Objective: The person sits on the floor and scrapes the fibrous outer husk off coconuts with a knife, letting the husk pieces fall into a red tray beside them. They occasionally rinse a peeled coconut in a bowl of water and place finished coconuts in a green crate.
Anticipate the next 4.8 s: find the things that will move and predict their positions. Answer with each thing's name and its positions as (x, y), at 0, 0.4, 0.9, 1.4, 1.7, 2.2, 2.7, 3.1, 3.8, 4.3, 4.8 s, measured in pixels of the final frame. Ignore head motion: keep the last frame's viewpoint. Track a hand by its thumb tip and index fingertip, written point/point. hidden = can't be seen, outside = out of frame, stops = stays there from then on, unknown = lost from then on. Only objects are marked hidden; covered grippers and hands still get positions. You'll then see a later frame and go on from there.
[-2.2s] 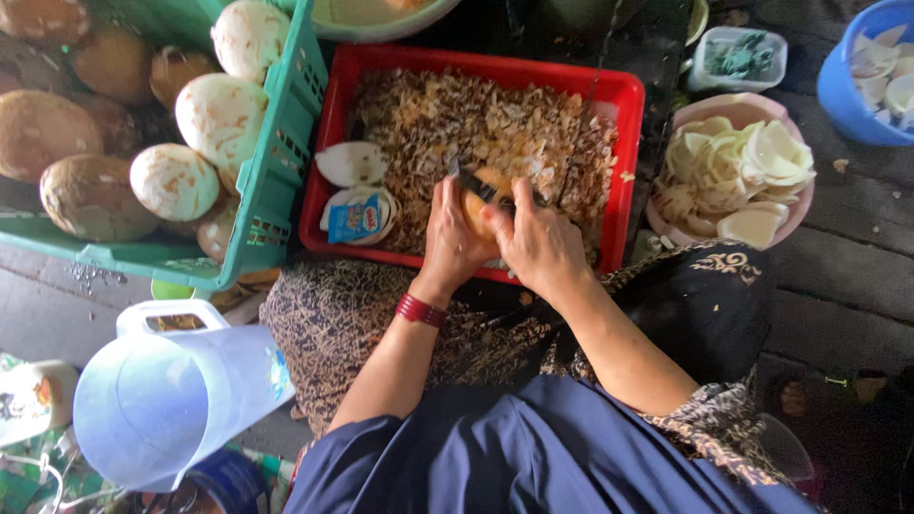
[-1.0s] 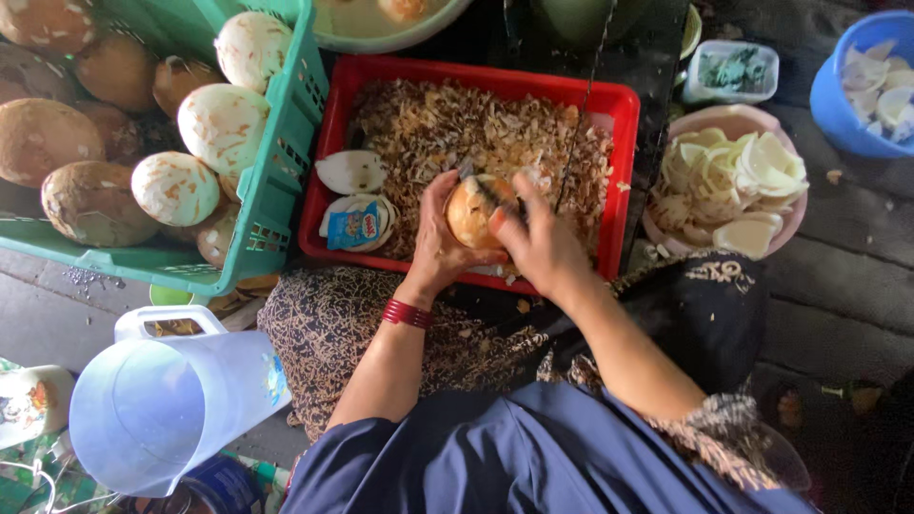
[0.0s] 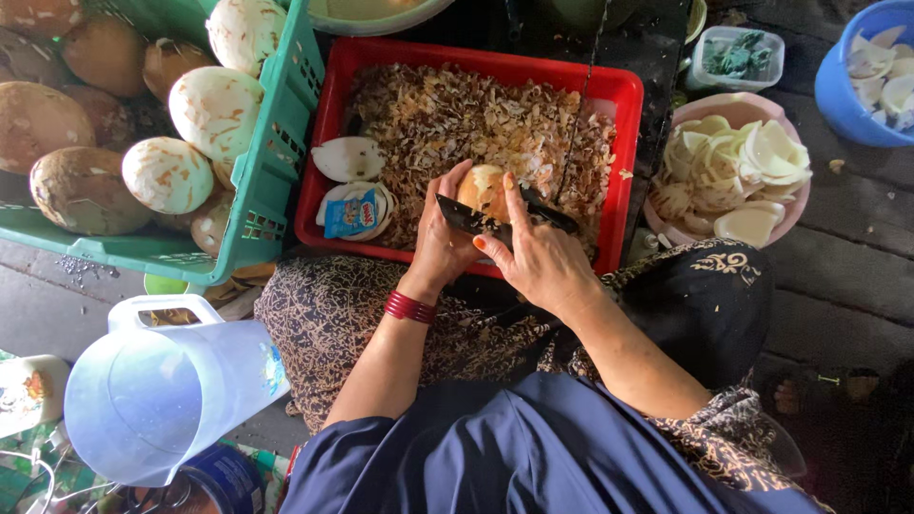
large dark-bladed knife: (511, 237) (507, 232) (513, 215) (541, 233) (530, 218) (525, 209) (533, 218) (537, 218) (548, 232) (515, 232) (534, 232)
left hand: (504, 231)/(469, 163) (505, 234)/(466, 166) (513, 243)/(471, 166) (508, 247)/(463, 167) (507, 250)/(458, 158) (510, 245)/(467, 170) (502, 249)/(458, 170) (510, 254)/(460, 167) stops
right hand: (480, 239)/(518, 174) (484, 238)/(520, 174) (485, 204)/(515, 160) (518, 165)/(507, 192) (512, 178)/(504, 167) (499, 176)/(526, 159) (525, 186)/(509, 177) (509, 199)/(525, 186) (526, 182)/(524, 173) (488, 228)/(520, 171) (512, 194)/(520, 179)

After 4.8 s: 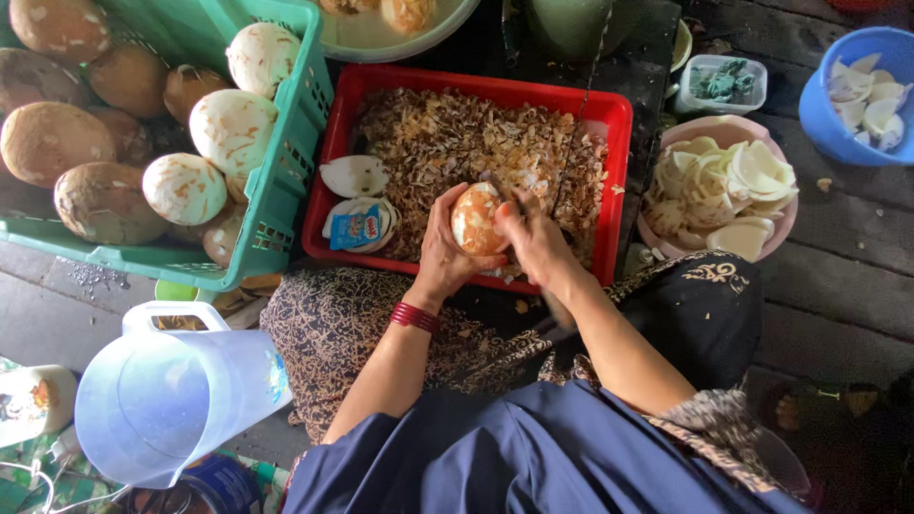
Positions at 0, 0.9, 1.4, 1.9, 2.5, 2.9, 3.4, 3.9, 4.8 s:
large dark-bladed knife: (531, 246) (544, 239) (516, 228) (511, 235) (519, 241) (520, 217) (532, 241) (516, 227) (508, 247)
left hand: (509, 263)/(464, 186) (496, 239)/(456, 175) (503, 253)/(462, 187) (503, 245)/(465, 178) (509, 257)/(464, 177) (508, 253)/(467, 184) (502, 257)/(475, 182) (503, 255)/(471, 179) (504, 246)/(463, 174)
right hand: (510, 209)/(518, 195) (530, 190)/(527, 213) (490, 223)/(515, 183) (480, 225)/(520, 179) (489, 237)/(524, 184) (488, 205)/(521, 196) (512, 186)/(500, 212) (492, 214)/(522, 200) (482, 245)/(519, 185)

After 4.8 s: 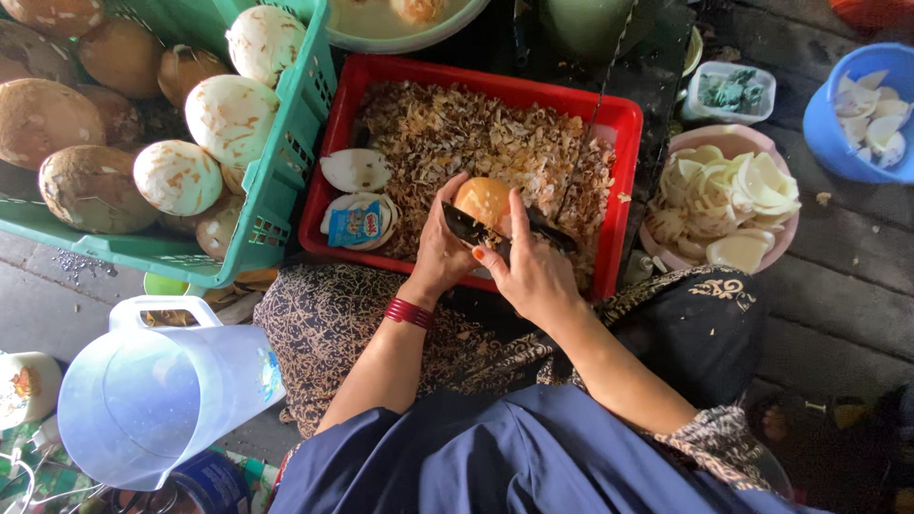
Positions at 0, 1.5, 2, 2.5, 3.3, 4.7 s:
small brown-skinned coconut: (483, 208) (480, 229) (486, 231) (491, 224) (490, 214) (494, 228)
large dark-bladed knife: (510, 250) (528, 142) stops
slim metal peeler: hidden (525, 198) (533, 202) (518, 203) (480, 225) (510, 215)
left hand: (506, 249)/(468, 173) (501, 271)/(460, 181) (514, 272)/(464, 187) (513, 260)/(475, 196) (509, 238)/(482, 185) (494, 250)/(487, 184)
right hand: (484, 247)/(524, 187) (541, 224)/(528, 185) (532, 191)/(507, 194) (521, 210)/(513, 198) (478, 218)/(484, 197) (512, 200)/(502, 208)

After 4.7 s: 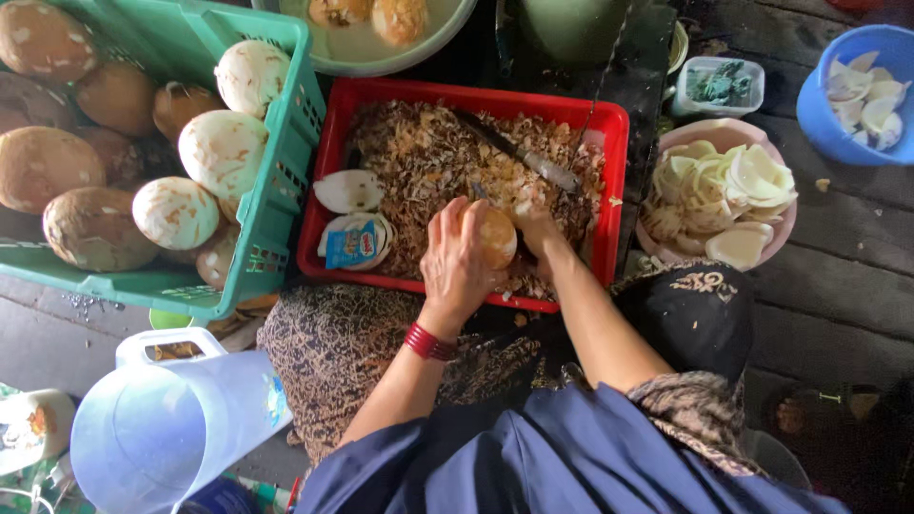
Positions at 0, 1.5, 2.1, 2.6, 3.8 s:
slim metal peeler: (506, 223) (494, 216) (477, 237) (496, 216) (473, 248)
left hand: (492, 259)/(480, 196) (505, 269)/(476, 206) (507, 246)/(475, 195) (511, 272)/(475, 208) (503, 245)/(481, 196)
right hand: (506, 209)/(498, 216) (488, 206)/(502, 188) (500, 219)/(505, 208) (489, 203)/(490, 186) (475, 232)/(485, 206)

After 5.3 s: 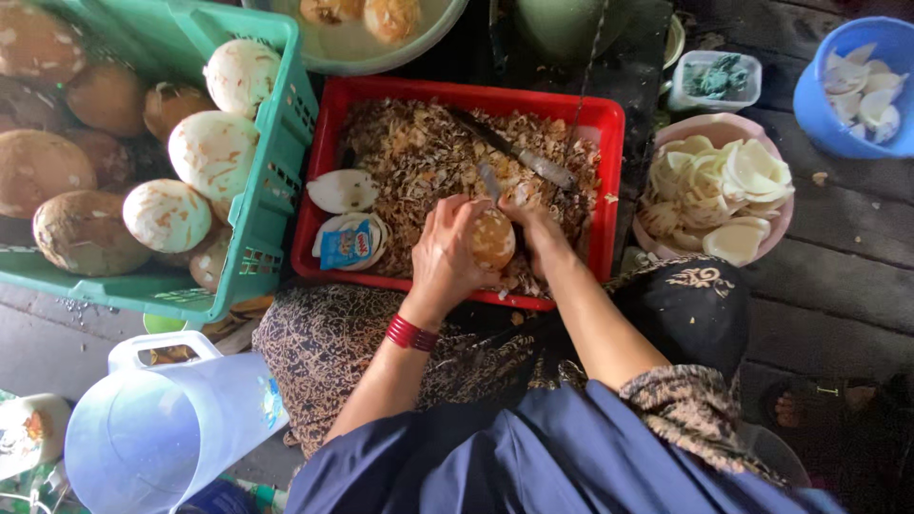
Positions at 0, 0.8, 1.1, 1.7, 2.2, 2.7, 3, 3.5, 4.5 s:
left hand: (502, 278)/(485, 203) (509, 277)/(474, 203) (506, 263)/(469, 198) (507, 262)/(475, 199) (482, 244)/(481, 192) (502, 260)/(475, 203) (502, 268)/(481, 202) (505, 259)/(471, 199) (501, 281)/(448, 206)
right hand: (487, 191)/(488, 204) (491, 213)/(503, 190) (477, 225)/(477, 203) (490, 197)/(492, 181) (501, 195)/(512, 197) (487, 197)/(480, 207) (492, 197)/(488, 196) (498, 192)/(500, 184) (521, 202)/(507, 198)

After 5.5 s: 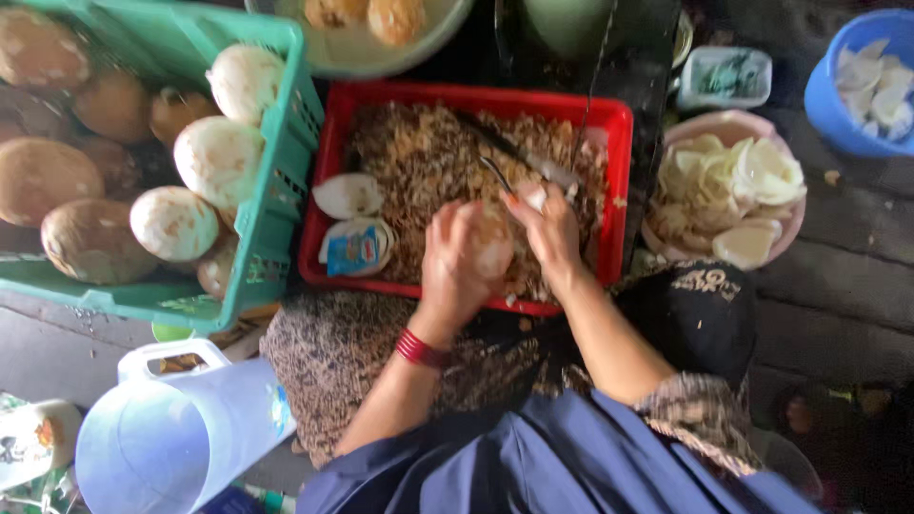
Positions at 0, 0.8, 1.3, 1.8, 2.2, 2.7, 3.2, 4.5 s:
slim metal peeler: (516, 200) (475, 245) (486, 227) (519, 215) (520, 205) (519, 200) (493, 227) (501, 226)
left hand: (502, 260)/(479, 201) (447, 246)/(471, 199) (513, 254)/(478, 199) (513, 280)/(483, 209) (495, 283)/(449, 197) (507, 277)/(481, 202) (501, 261)/(463, 200) (502, 263)/(456, 199)
right hand: (502, 194)/(511, 190) (470, 234)/(474, 218) (488, 215)/(493, 202) (513, 201)/(507, 212) (516, 197)/(503, 199) (517, 191)/(516, 181) (489, 226)/(497, 203) (493, 221)/(488, 223)

